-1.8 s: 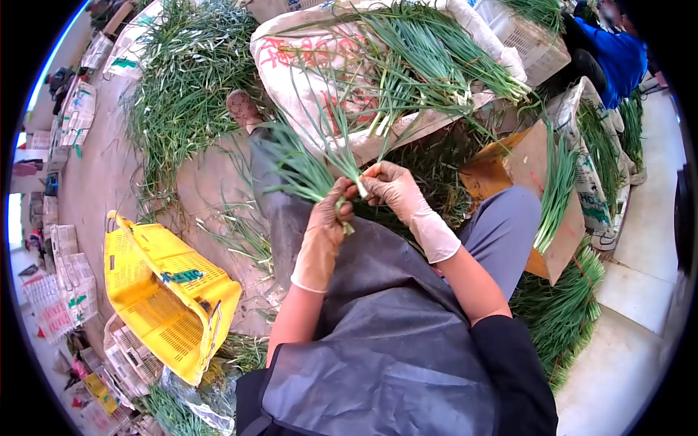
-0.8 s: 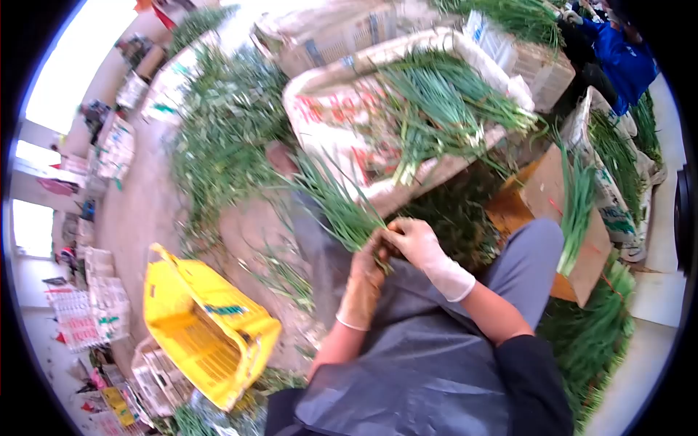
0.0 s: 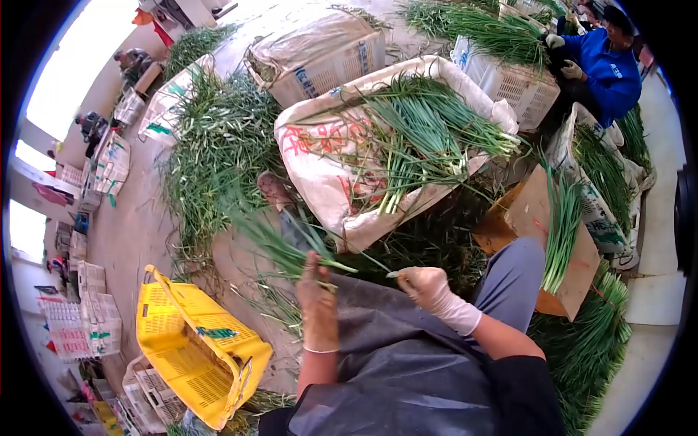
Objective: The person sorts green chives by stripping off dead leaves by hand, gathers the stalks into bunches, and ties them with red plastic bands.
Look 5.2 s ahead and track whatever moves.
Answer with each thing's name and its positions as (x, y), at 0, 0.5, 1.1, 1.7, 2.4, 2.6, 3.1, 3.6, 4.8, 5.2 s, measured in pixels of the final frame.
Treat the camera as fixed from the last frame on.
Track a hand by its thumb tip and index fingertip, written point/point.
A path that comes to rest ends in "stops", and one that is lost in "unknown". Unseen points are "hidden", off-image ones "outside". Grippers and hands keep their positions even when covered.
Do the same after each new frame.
bunch of green chives: (289, 253) (301, 239) (271, 253) (283, 233) (188, 245) (232, 245) (348, 254) (338, 248) (342, 252) (338, 247)
left hand: (311, 255)/(313, 257) (327, 252)/(333, 247) (280, 249)/(288, 245) (301, 238)/(310, 233) (197, 239)/(198, 225) (256, 243)/(263, 230) (375, 265)/(378, 266) (368, 257)/(371, 257) stops
right hand: (400, 279)/(404, 277) (338, 261)/(344, 259) (411, 264)/(420, 263) (353, 254)/(358, 252) (379, 196)/(403, 169) (372, 195)/(388, 164) (382, 272)/(387, 269) (391, 240)/(388, 254) (373, 265)/(374, 263) (406, 262)/(408, 274)

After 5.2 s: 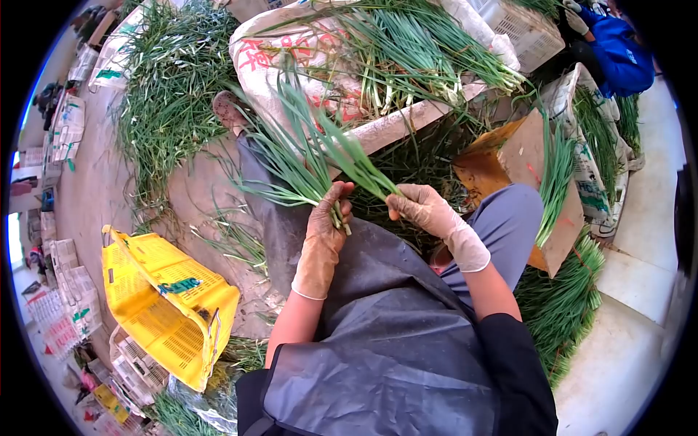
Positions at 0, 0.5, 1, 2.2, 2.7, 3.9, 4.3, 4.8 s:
bunch of green chives: (303, 177) (270, 173) (277, 172) (291, 156) (233, 172) (268, 167) (286, 167) (258, 172)
left hand: (337, 185)/(342, 186) (303, 184)/(309, 178) (313, 191)/(318, 189) (332, 203)/(340, 187) (263, 187)/(275, 166) (303, 191)/(309, 180) (325, 185)/(333, 181) (315, 199)/(311, 187)
right hand: (390, 199)/(392, 213) (407, 181)/(411, 181) (394, 175)/(396, 162) (343, 199)/(343, 169) (396, 69)/(400, 65) (398, 103)/(409, 91) (366, 215)/(350, 198) (365, 197)/(358, 197)

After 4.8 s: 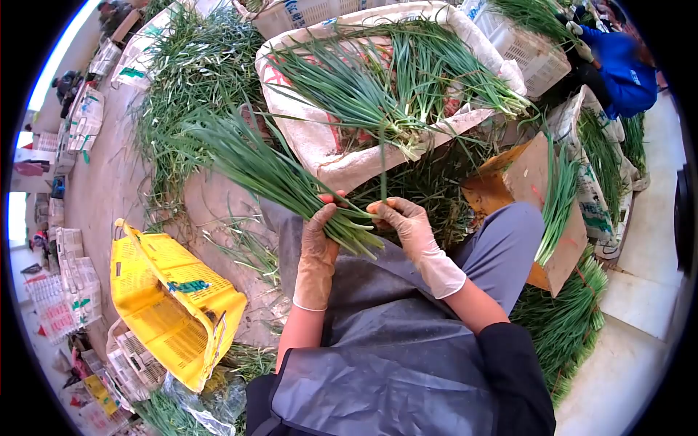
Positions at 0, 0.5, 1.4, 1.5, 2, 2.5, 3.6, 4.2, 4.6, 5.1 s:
bunch of green chives: (281, 180) (273, 179) (312, 176) (307, 178) (264, 176) (270, 188) (257, 190) (310, 172) (270, 168) (252, 206)
left hand: (333, 209)/(330, 198) (311, 206)/(311, 196) (340, 179)/(347, 179) (335, 183)/(341, 181) (294, 213)/(306, 183) (304, 201)/(309, 192) (275, 202)/(281, 192) (344, 194)/(343, 191) (309, 187)/(314, 180) (297, 216)/(293, 216)
right hand: (378, 209)/(372, 210) (405, 122)/(414, 108) (362, 209)/(364, 196) (366, 208)/(369, 202) (329, 229)/(326, 220) (357, 213)/(358, 214) (387, 123)/(391, 117) (356, 250)/(342, 240) (371, 219)/(374, 203) (403, 187)/(402, 185)

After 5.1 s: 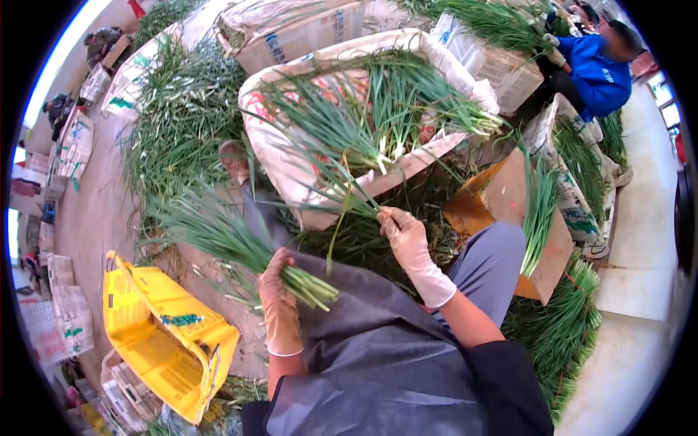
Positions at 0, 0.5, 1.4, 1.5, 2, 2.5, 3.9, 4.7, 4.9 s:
bunch of green chives: (240, 242) (290, 228) (262, 240) (268, 235) (272, 240) (254, 265) (551, 134) (546, 212) (543, 208)
left hand: (283, 251)/(279, 251) (326, 239)/(328, 235) (287, 258)/(294, 248) (303, 261)/(307, 248) (317, 261)/(316, 253) (275, 322)/(272, 295) (562, 223)/(562, 195) (550, 242)/(531, 231) (539, 246)/(534, 223)
right hand: (381, 218)/(380, 215) (377, 250)/(382, 249) (354, 264)/(348, 262) (328, 276)/(329, 273) (363, 261)/(365, 263) (305, 248)/(298, 225) (537, 226)/(569, 212) (526, 269)/(535, 264) (520, 267)/(527, 264)

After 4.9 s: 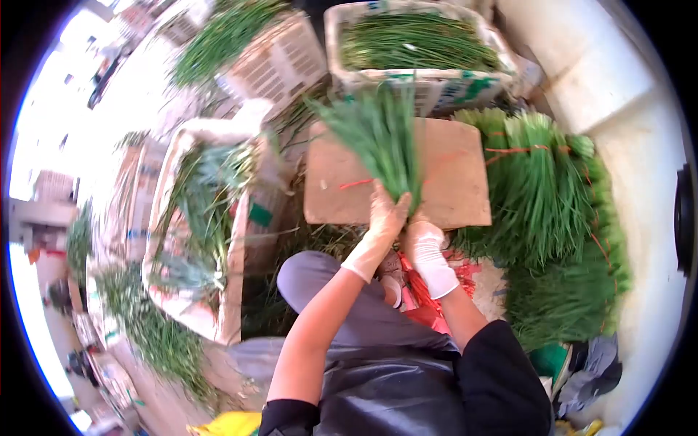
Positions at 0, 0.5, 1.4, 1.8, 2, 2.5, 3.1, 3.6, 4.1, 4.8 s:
bunch of green chives: (384, 147) (367, 166) stops
small bunch of trimmed chives: (390, 153) (367, 171) stops
thin bunch of green chives: hidden hidden (197, 307) (209, 325) (202, 337) (208, 360) (216, 354) (203, 363) (221, 363) (226, 374)
left hand: (406, 195)/(383, 177) (236, 315)/(238, 307) (215, 371)/(218, 367) (215, 327)/(220, 323) (206, 340)/(209, 332) (222, 363)/(226, 354) (231, 352)/(234, 347) (218, 362)/(221, 357) (235, 369)/(242, 366) (243, 392)/(237, 374)
right hand: (411, 228)/(421, 214) (213, 296)/(208, 278) (217, 316)/(223, 315) (233, 349)/(236, 346) (258, 344)/(258, 331) (232, 338)/(237, 333) (240, 358)/(244, 354) (269, 325)/(272, 310) (234, 344)/(218, 344) (237, 367)/(235, 359)

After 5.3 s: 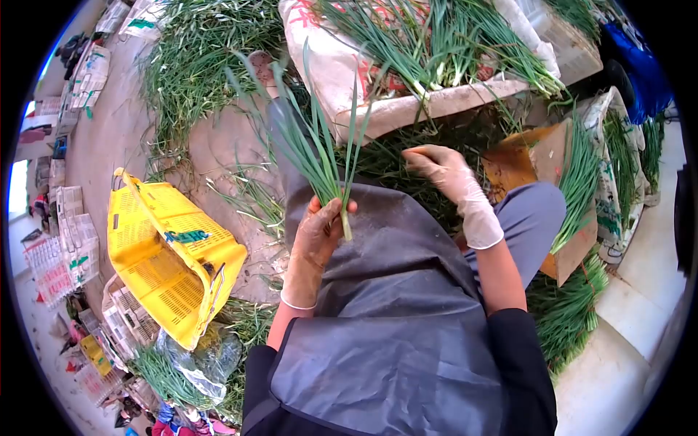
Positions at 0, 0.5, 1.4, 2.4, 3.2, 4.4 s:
thin bunch of green chives: (325, 169) (287, 138) (356, 107) (339, 133) (339, 125) (345, 132)
left hand: (339, 203)/(341, 190) (325, 157)/(326, 151) (384, 123)/(382, 128) (362, 150)/(371, 148) (377, 149)/(382, 149) (386, 165)/(387, 162)
right hand: (415, 165)/(415, 155) (423, 177)/(426, 174) (409, 137)/(398, 152) (427, 166)/(424, 175) (392, 161)/(391, 164) (396, 174)/(390, 184)

